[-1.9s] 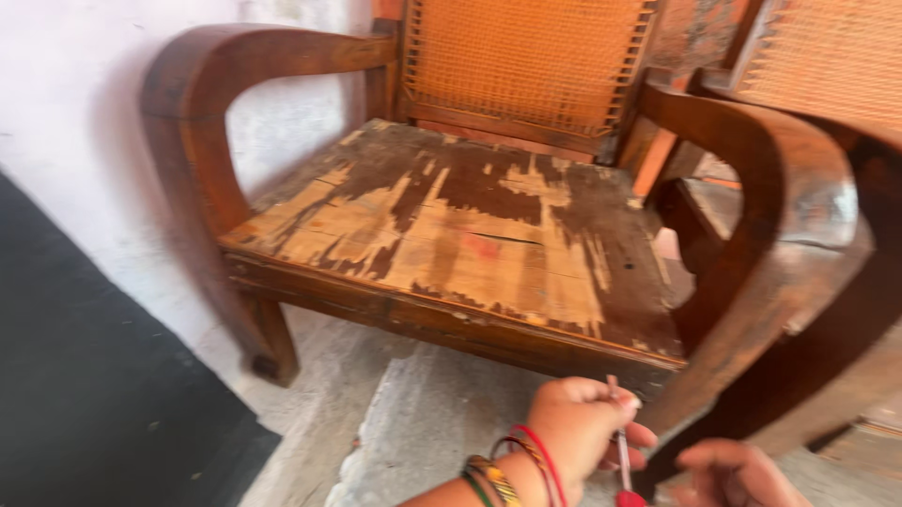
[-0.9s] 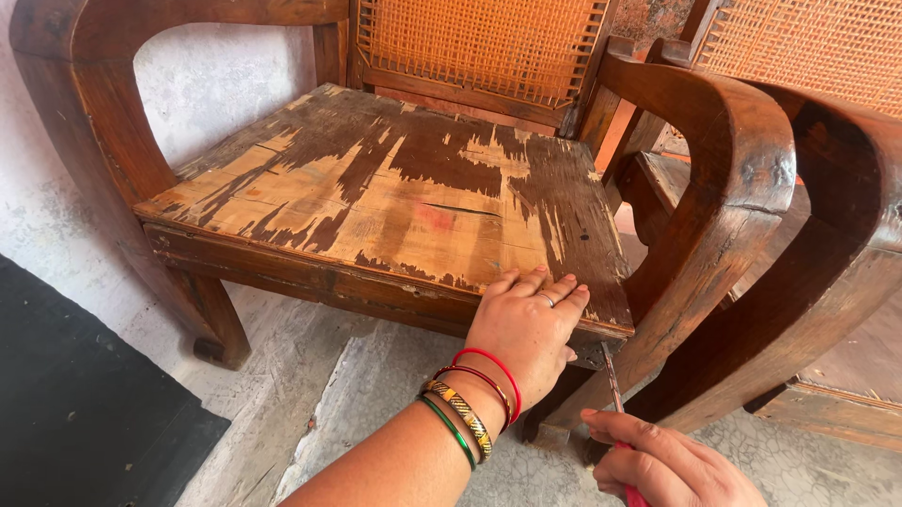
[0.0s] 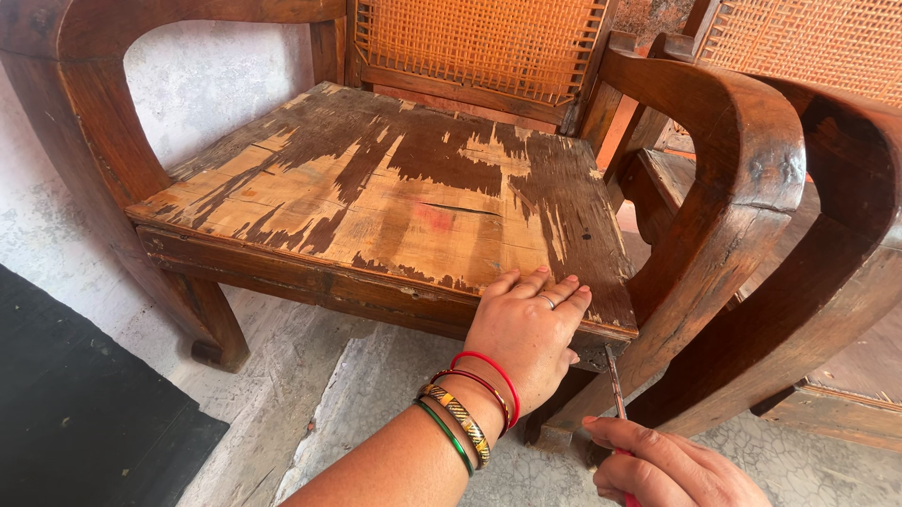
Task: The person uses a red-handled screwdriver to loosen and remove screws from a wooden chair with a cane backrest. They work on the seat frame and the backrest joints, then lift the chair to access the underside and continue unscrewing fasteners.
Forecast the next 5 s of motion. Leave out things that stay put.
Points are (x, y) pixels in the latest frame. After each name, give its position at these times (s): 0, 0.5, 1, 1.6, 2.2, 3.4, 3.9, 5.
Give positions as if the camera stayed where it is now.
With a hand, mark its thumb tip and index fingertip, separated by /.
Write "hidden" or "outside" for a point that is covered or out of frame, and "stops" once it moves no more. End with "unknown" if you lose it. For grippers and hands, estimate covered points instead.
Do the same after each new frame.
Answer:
red-handled screwdriver: (624, 448) (638, 449) (646, 449) (654, 447) (650, 437) (640, 452) (664, 460) (665, 452)
left hand: (569, 353)/(584, 291) (574, 356)/(589, 292) (607, 369)/(616, 361) (595, 356)/(604, 351) (605, 352)/(608, 346) (607, 351)/(599, 347) (604, 355)/(612, 334) (609, 349)/(626, 333)
right hand: (607, 486)/(616, 474) (624, 483)/(633, 469) (626, 479)/(619, 447) (645, 477)/(644, 458) (654, 500)/(646, 462) (651, 500)/(639, 464) outside/(661, 480) (675, 487)/(656, 450)

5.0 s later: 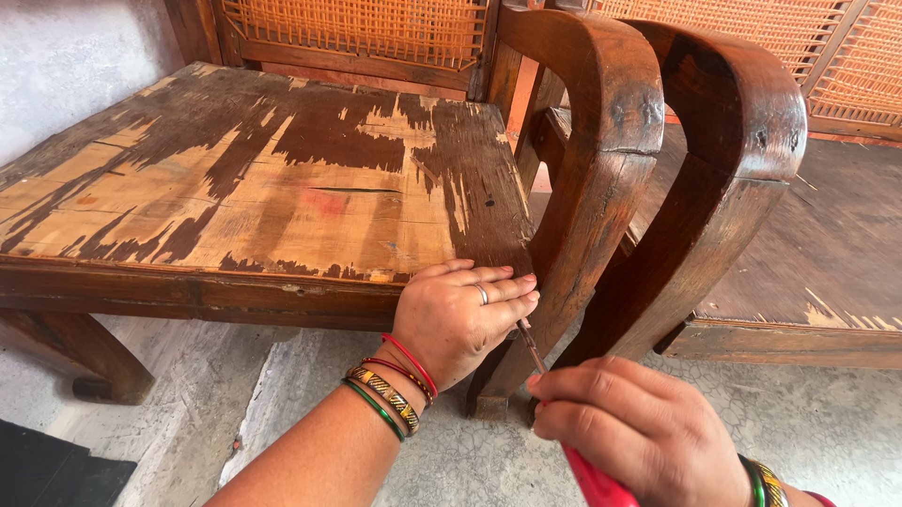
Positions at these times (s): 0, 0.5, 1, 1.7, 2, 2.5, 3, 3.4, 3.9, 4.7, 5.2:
red-handled screwdriver: (561, 415) (571, 425) (556, 421) (574, 394) (573, 389) (525, 385) (518, 397) (441, 358) (280, 202) (350, 162) (328, 158)
left hand: (518, 317)/(532, 298) (516, 322)/(528, 310) (521, 322)/(523, 308) (532, 327)/(532, 323) (512, 372)/(541, 320) (507, 427)/(520, 418) (464, 435)/(486, 426) (394, 419)/(417, 390) (167, 212)/(170, 169) (160, 196)/(178, 187) (144, 173)/(175, 177)
right hand: (573, 449)/(551, 416) (568, 436)/(551, 411) (568, 459)/(549, 414) (581, 418)/(578, 397) (582, 413)/(578, 392) (545, 375)/(548, 351) (527, 383)/(519, 346) (458, 335)/(452, 308) (325, 255)/(302, 239) (312, 224)/(311, 205) (290, 221)/(288, 204)

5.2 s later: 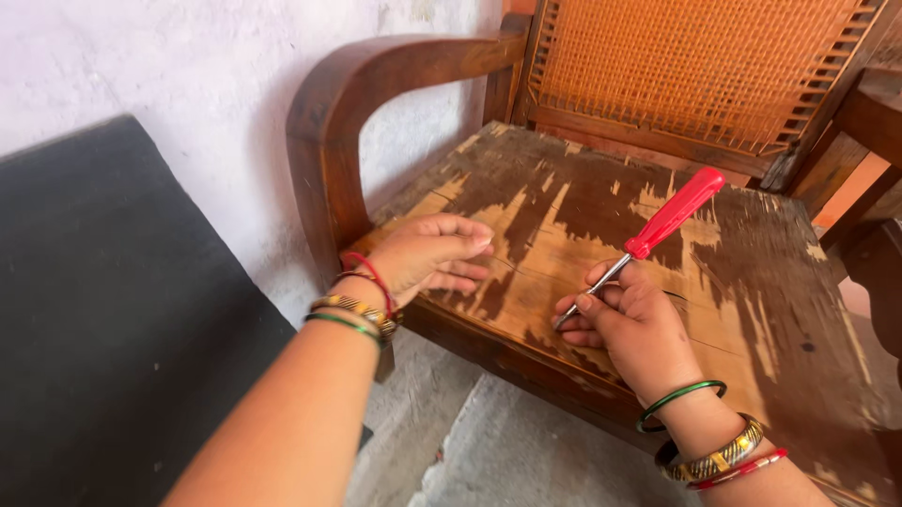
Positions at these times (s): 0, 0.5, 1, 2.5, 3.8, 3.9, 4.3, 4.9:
red-handled screwdriver: (640, 248) (575, 239) (578, 248) (551, 221) (553, 202) (546, 203) (554, 240) (547, 246)
left hand: (482, 234)/(491, 233) (483, 221)/(510, 215) (488, 214)/(512, 200) (539, 221)/(549, 187) (515, 188)/(517, 97) (504, 183)/(515, 98) (296, 144)/(256, 79) (329, 183)/(323, 181)
right hand: (580, 298)/(583, 281) (524, 296)/(530, 279) (526, 305)/(531, 286) (511, 301)/(511, 276) (523, 314)/(521, 301) (522, 315)/(521, 301) (506, 310)/(510, 305) (500, 310)/(506, 305)

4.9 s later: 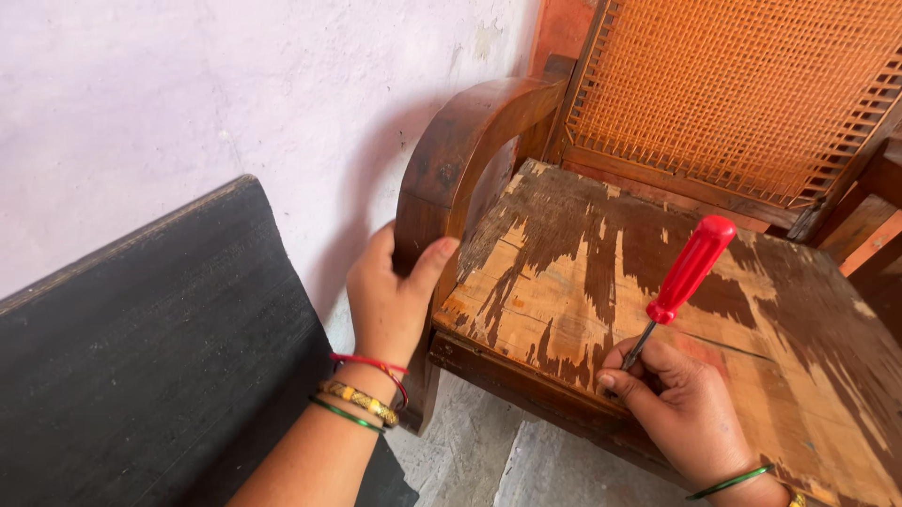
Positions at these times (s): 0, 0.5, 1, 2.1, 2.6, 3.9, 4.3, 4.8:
red-handled screwdriver: (662, 310) (666, 302) (660, 295) (525, 205) (517, 226) (500, 216) (483, 209) (488, 207)
left hand: (452, 239)/(427, 231) (389, 273)/(407, 295) (485, 190)/(427, 107) (537, 212)/(526, 158) (528, 236)/(523, 196) (537, 214)/(496, 163) (502, 204)/(506, 130) (499, 197)/(508, 118)
right hand: (608, 375)/(613, 369) (609, 372)/(613, 364) (592, 356)/(590, 346) (494, 278)/(486, 258) (479, 295)/(470, 280) (472, 303)/(466, 290) (469, 306)/(471, 293) (462, 305)/(467, 296)

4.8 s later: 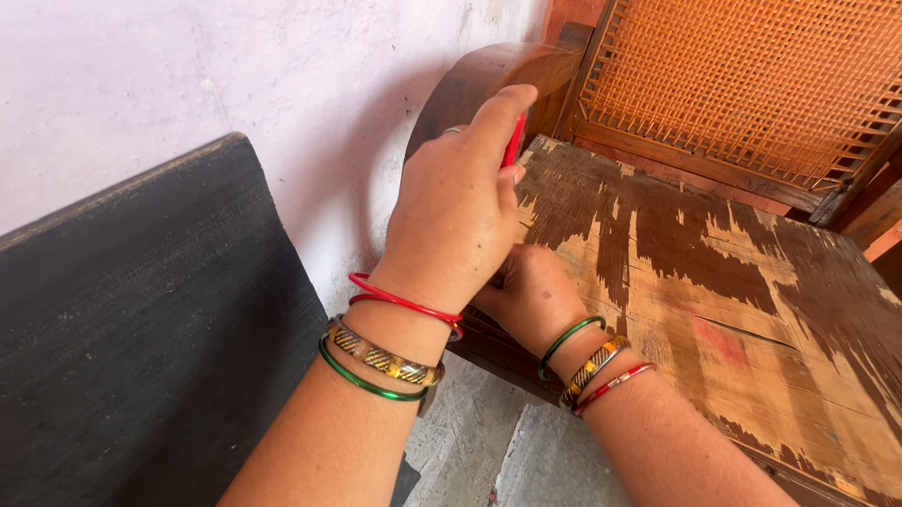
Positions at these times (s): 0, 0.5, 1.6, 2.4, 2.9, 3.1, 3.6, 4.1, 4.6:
red-handled screwdriver: (496, 183) (493, 186) (489, 186) (522, 210) (503, 204) (499, 197) (527, 205) (488, 186) (487, 187)
left hand: (510, 171)/(525, 79) (522, 176)/(533, 84) (528, 173)/(534, 85) (555, 204)/(548, 156) (560, 197)/(526, 172) (540, 187)/(519, 138) (569, 194)/(572, 104) (524, 172)/(531, 86) (536, 179)/(541, 87)
right hand: (465, 291)/(471, 280) (461, 296)/(472, 284) (466, 294)/(463, 276) (463, 281)/(461, 271) (459, 286)/(461, 269) (461, 289)/(459, 268) (455, 290)/(456, 269) (454, 298)/(460, 288) (462, 288)/(460, 280)

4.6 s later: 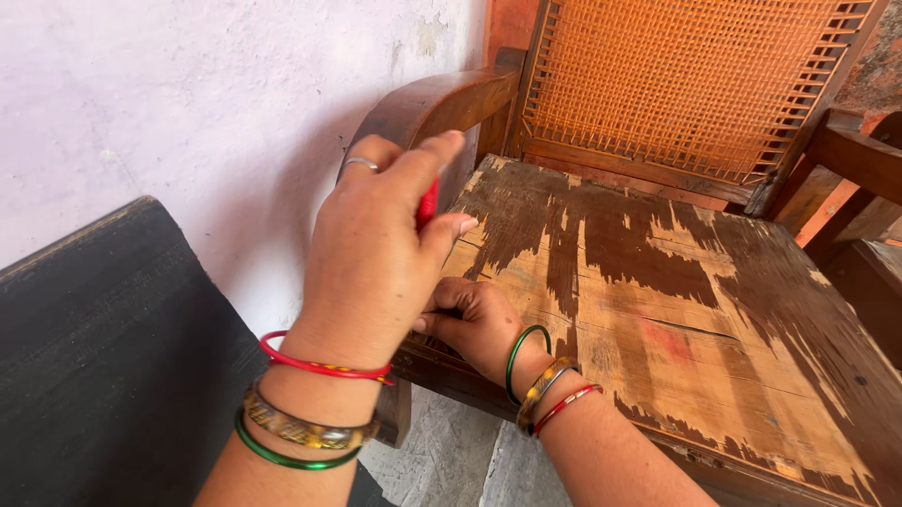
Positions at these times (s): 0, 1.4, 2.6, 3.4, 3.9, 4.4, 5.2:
red-handled screwdriver: (424, 225) (433, 231) (440, 229) (442, 226) (441, 224) (445, 222) (425, 213)
left hand: (462, 218)/(452, 134) (455, 205)/(446, 135) (491, 221)/(464, 141) (483, 227)/(464, 149) (474, 215)/(466, 142) (475, 212)/(468, 139) (452, 192)/(457, 137)

